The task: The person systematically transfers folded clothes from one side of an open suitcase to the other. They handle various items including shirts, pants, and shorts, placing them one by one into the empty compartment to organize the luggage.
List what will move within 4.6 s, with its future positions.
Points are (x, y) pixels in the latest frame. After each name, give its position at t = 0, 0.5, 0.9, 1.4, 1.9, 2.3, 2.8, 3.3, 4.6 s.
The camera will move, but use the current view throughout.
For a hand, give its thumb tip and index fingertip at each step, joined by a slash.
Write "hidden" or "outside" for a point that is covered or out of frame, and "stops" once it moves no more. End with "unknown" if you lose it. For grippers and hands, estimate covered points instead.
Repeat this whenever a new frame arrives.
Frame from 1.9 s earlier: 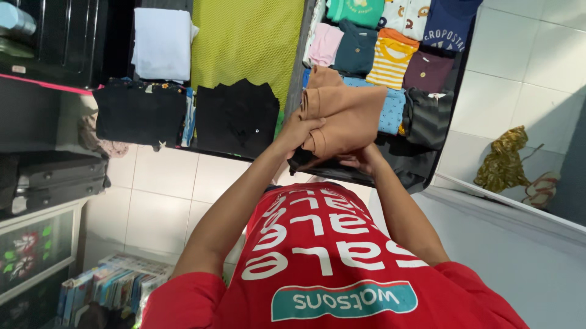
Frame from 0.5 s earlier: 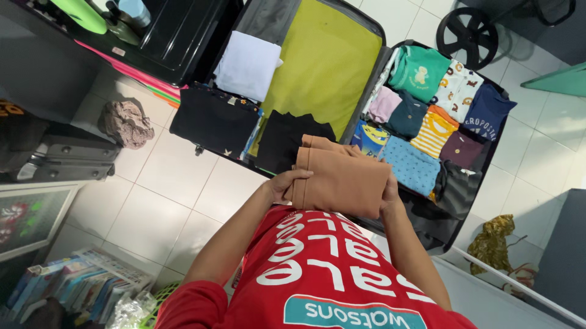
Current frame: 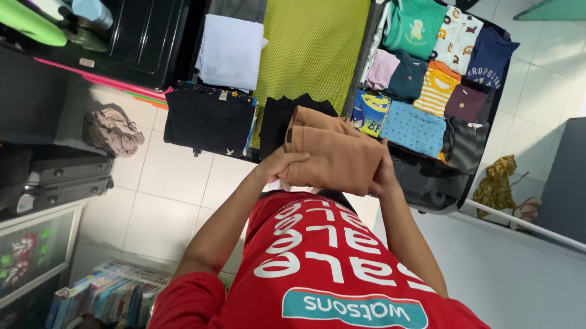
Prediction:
tan folded pants: (333, 154) (309, 136) (302, 137) (304, 139) (307, 139) (299, 145) stops
blue and yellow printed shirt: (370, 113) (370, 113) (370, 113) (370, 113) (370, 113) (370, 113) (370, 113) (381, 117) (246, 82)
left hand: (307, 155)/(314, 150) (286, 140)/(278, 120) (282, 140)/(265, 108) (310, 147)/(313, 124) (312, 146)/(314, 123) (321, 149)/(326, 126) (362, 156)/(364, 151) (354, 142)/(352, 145) (233, 85)/(226, 79)
right hand: (386, 141)/(359, 140) (340, 134)/(345, 118) (329, 140)/(341, 126) (314, 161)/(321, 135) (321, 158)/(330, 134) (356, 156)/(359, 145) (364, 149)/(361, 138) (381, 138)/(378, 133) (260, 104)/(261, 79)

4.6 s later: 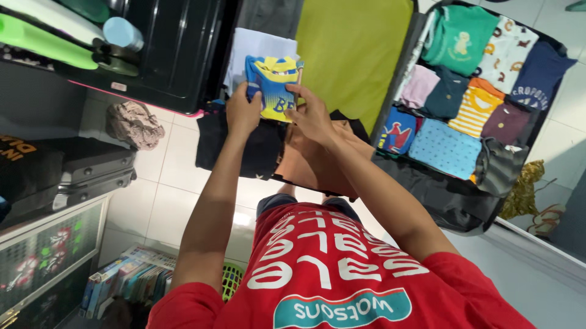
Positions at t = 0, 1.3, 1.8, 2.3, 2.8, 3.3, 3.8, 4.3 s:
blue and yellow printed shirt: (273, 88) (248, 75) (248, 75) (248, 75) (248, 75) (248, 75) (248, 75) hidden
blue shirt with red print: (397, 132) (397, 132) (397, 132) (397, 132) (406, 131) (404, 125) (323, 91) (252, 80)
left hand: (259, 91)/(252, 84) (324, 112)/(322, 94) (377, 156)/(385, 143) (385, 157)/(382, 148) (392, 132)/(390, 133) (393, 141)/(389, 132) (309, 107)/(294, 90) (246, 98)/(227, 74)
right hand: (287, 112)/(288, 86) (371, 111)/(376, 106) (386, 160)/(383, 151) (393, 159)/(392, 140) (404, 160)/(408, 151) (407, 136)/(403, 129) (334, 111)/(334, 97) (272, 96)/(276, 74)

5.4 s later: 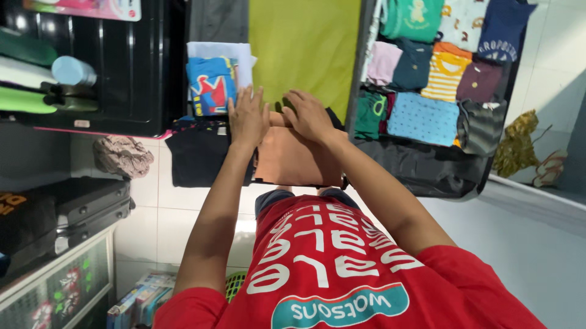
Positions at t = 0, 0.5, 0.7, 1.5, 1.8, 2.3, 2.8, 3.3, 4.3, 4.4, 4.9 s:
green shirt with sunglasses print: (370, 114) (370, 114) (370, 114) (370, 114) (370, 114) (370, 114) (370, 114) (366, 115) (381, 127) (369, 128) (280, 117)
left hand: (267, 107)/(259, 88) (350, 133)/(351, 117) (363, 144)/(365, 131) (352, 139)/(343, 139) (338, 138)/(337, 146) (343, 147)/(336, 145) (342, 135)/(336, 140) (344, 126)/(343, 131) (364, 139)/(360, 119) (357, 134)/(350, 116) (279, 115)/(273, 95)
right hand: (286, 110)/(287, 95) (366, 124)/(367, 117) (362, 137)/(362, 130) (351, 143)/(348, 131) (353, 150)/(352, 146) (344, 142)/(346, 131) (358, 144)/(353, 132) (365, 148)/(357, 140) (387, 115)/(378, 105) (376, 116)/(369, 102) (298, 104)/(296, 82)

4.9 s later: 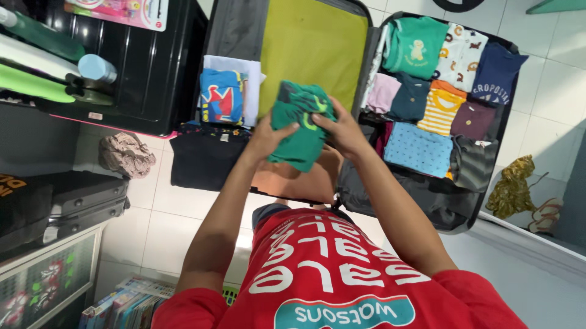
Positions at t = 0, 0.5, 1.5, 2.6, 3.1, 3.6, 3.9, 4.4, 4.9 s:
green shirt with sunglasses print: (300, 125) (241, 92) (258, 89) (211, 84) stops
light blue patterned shorts: (418, 150) (418, 150) (418, 150) (418, 150) (418, 150) (423, 143) (423, 143) (423, 142) (393, 158)
left hand: (297, 125)/(293, 107) (232, 92)/(210, 68) (270, 112)/(269, 81) (383, 167)/(396, 145) (379, 172)/(376, 160) (378, 171)/(371, 164) (384, 163)/(378, 163) (381, 164)/(376, 166) (375, 156)/(375, 159)
right hand: (316, 117)/(315, 98) (253, 82)/(259, 59) (297, 123)/(303, 101) (395, 162)/(407, 147) (409, 160)/(412, 146) (406, 157)/(409, 151) (404, 163)/(405, 162) (410, 160)/(410, 157) (392, 175)/(392, 169)

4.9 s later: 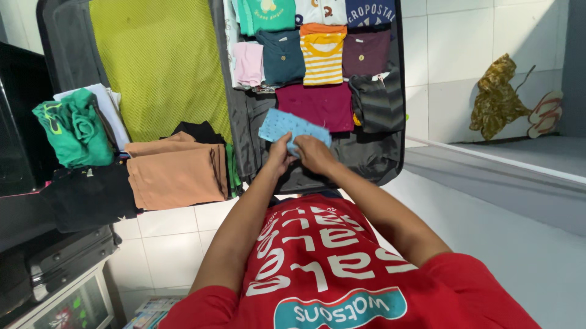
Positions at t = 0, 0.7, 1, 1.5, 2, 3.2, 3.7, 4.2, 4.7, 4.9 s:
light blue patterned shorts: (295, 131) (239, 126) (200, 131) (108, 104) (143, 115) (148, 115) (138, 119) stops
magenta folded shorts: (314, 107) (314, 107) (314, 107) (314, 107) (314, 107) (314, 107) (314, 107) (314, 107) (303, 106) (299, 108)
left hand: (289, 132)/(296, 133) (243, 126)/(256, 116) (180, 118)/(194, 106) (109, 109)/(89, 82) (145, 131)/(145, 126) (175, 128)/(169, 113) (202, 123)/(198, 116) (267, 143)/(268, 134) (277, 150)/(277, 145) (279, 144)/(278, 146)
right hand: (297, 149)/(296, 143) (279, 125)/(272, 123) (246, 126)/(248, 109) (181, 103)/(172, 68) (198, 118)/(199, 93) (182, 126)/(189, 121) (236, 124)/(241, 113) (299, 136)/(297, 114) (306, 117)/(304, 112) (308, 113)/(309, 108)

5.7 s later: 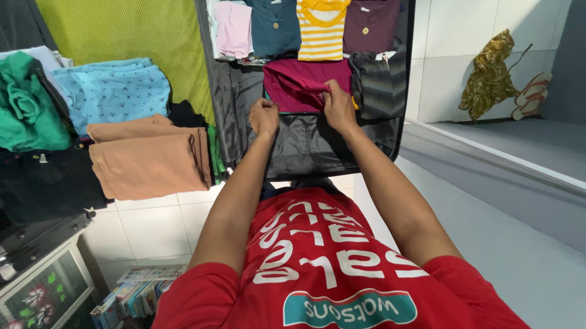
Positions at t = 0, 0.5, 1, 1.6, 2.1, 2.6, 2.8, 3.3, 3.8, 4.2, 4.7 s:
magenta folded shorts: (307, 86) (308, 88) (292, 104) (176, 93) (76, 91) (75, 90) (92, 88) (94, 87) (89, 90) stops
left hand: (275, 104)/(271, 105) (280, 85)/(289, 87) (292, 113)/(296, 109) (173, 103)/(182, 92) (71, 109)/(47, 106) (115, 112)/(96, 71) (124, 112)/(106, 72) (115, 96)/(108, 73) (192, 106)/(188, 88) (252, 129)/(253, 114) (270, 127)/(266, 121)
right hand: (324, 90)/(325, 85) (308, 118)/(302, 94) (318, 102)/(324, 95) (237, 80)/(236, 71) (149, 87)/(158, 66) (127, 110)/(100, 75) (138, 112)/(118, 84) (145, 101)/(152, 96) (254, 114)/(258, 105) (293, 122)/(289, 112) (301, 126)/(292, 107)

